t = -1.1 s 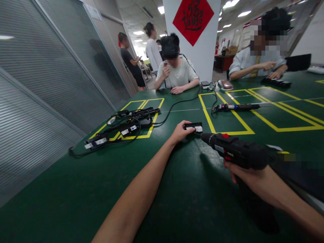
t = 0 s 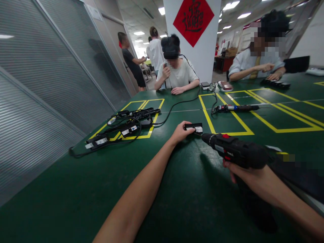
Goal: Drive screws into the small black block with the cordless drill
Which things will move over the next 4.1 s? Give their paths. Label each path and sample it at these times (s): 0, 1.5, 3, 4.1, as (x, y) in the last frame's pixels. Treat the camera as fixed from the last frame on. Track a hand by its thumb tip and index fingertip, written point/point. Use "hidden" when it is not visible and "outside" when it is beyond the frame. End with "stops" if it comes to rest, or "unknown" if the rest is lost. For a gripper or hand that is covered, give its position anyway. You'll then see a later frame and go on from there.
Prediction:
black cordless drill: (243, 157) (238, 170) (232, 175) (232, 175)
small black clamp piece: (195, 130) (194, 129) (194, 130) (131, 162)
left hand: (195, 130)/(192, 125) (195, 132)/(192, 124) (194, 133)/(197, 128) (130, 165)/(136, 160)
right hand: (226, 164)/(235, 176) (235, 178)/(229, 148) (225, 152)/(229, 131) (197, 163)/(192, 154)

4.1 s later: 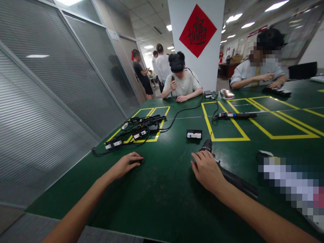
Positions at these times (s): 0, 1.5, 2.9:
small black block: (194, 134) (171, 136) (119, 191)
white plastic part with blue marking: (194, 136) (194, 132) (118, 180)
left hand: (141, 163)/(145, 159) (169, 143)/(166, 136) (125, 193)/(118, 183)
right hand: (194, 162)/(191, 155) (194, 134)/(195, 129) (126, 176)/(117, 176)

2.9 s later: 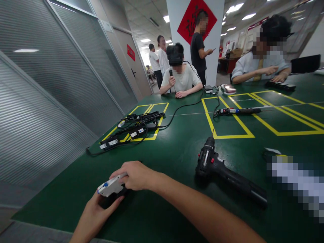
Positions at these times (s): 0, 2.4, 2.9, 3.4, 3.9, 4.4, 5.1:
small black block: (113, 196) hidden (122, 189) (112, 194) (112, 195) (114, 193) (118, 191)
small black clamp piece: hidden (138, 161) (138, 162) (110, 183) (111, 186) (114, 184) (116, 182)
right hand: (121, 179)/(111, 179) (152, 153)/(155, 147) (138, 164)/(140, 157) (113, 187)/(115, 185) (117, 190)/(114, 188) (119, 182)/(117, 179) (119, 182)/(116, 179)

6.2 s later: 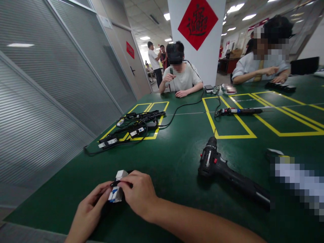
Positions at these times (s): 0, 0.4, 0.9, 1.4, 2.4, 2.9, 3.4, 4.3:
black cordless drill: (220, 168) (220, 168) (220, 168) (220, 168) (210, 161) (224, 156) (254, 147) (245, 157)
small black block: (117, 193) (115, 195) (119, 193) (144, 165) (197, 132) stops
white plastic part with blue marking: (117, 187) (116, 189) (118, 188) (143, 165) (197, 133) stops
small black clamp piece: (115, 184) (114, 185) (117, 185) (144, 163) (196, 133) stops
left hand: (113, 190)/(113, 184) (113, 186)/(112, 186) (116, 183)/(119, 186) (146, 160)/(147, 158) (198, 127)/(198, 122) unknown
right hand: (120, 184)/(117, 180) (119, 184)/(115, 184) (121, 182)/(127, 174) (147, 162)/(148, 160) (221, 174)/(215, 152) (225, 166)/(224, 145) (239, 151)/(237, 148) (233, 158)/(232, 170)

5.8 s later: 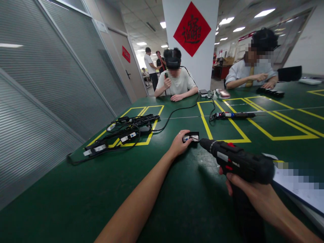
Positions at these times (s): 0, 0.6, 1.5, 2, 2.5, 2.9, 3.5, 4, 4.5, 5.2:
black cordless drill: (240, 168) (240, 167) (240, 167) (239, 167) (239, 167) (239, 167) (239, 166) (236, 165) (229, 164) (229, 165)
left hand: (192, 139)/(192, 132) (193, 139)/(193, 133) (194, 139)/(194, 133) (193, 139)/(193, 133) (192, 139)/(193, 133) (192, 138)/(196, 138) (192, 143)/(196, 138) (193, 142)/(196, 137) (192, 142)/(194, 135) (191, 142)/(194, 132)
right hand: (228, 171)/(226, 179) (229, 171)/(226, 179) (226, 170)/(225, 180) (228, 168)/(227, 181) (228, 170)/(231, 188) (227, 169)/(223, 174) (227, 169)/(222, 172) (223, 170)/(220, 173) (215, 171)/(213, 171) (215, 171)/(224, 186)

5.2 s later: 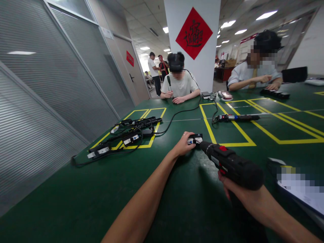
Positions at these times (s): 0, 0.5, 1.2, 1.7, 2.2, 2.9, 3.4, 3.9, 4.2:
right hand: (220, 176)/(229, 193) (223, 174)/(223, 183) (223, 175)/(229, 193) (224, 174)/(223, 181) (224, 175)/(225, 181) (224, 174)/(225, 182) (224, 174)/(229, 191) (224, 173)/(232, 194) (225, 172)/(228, 189)

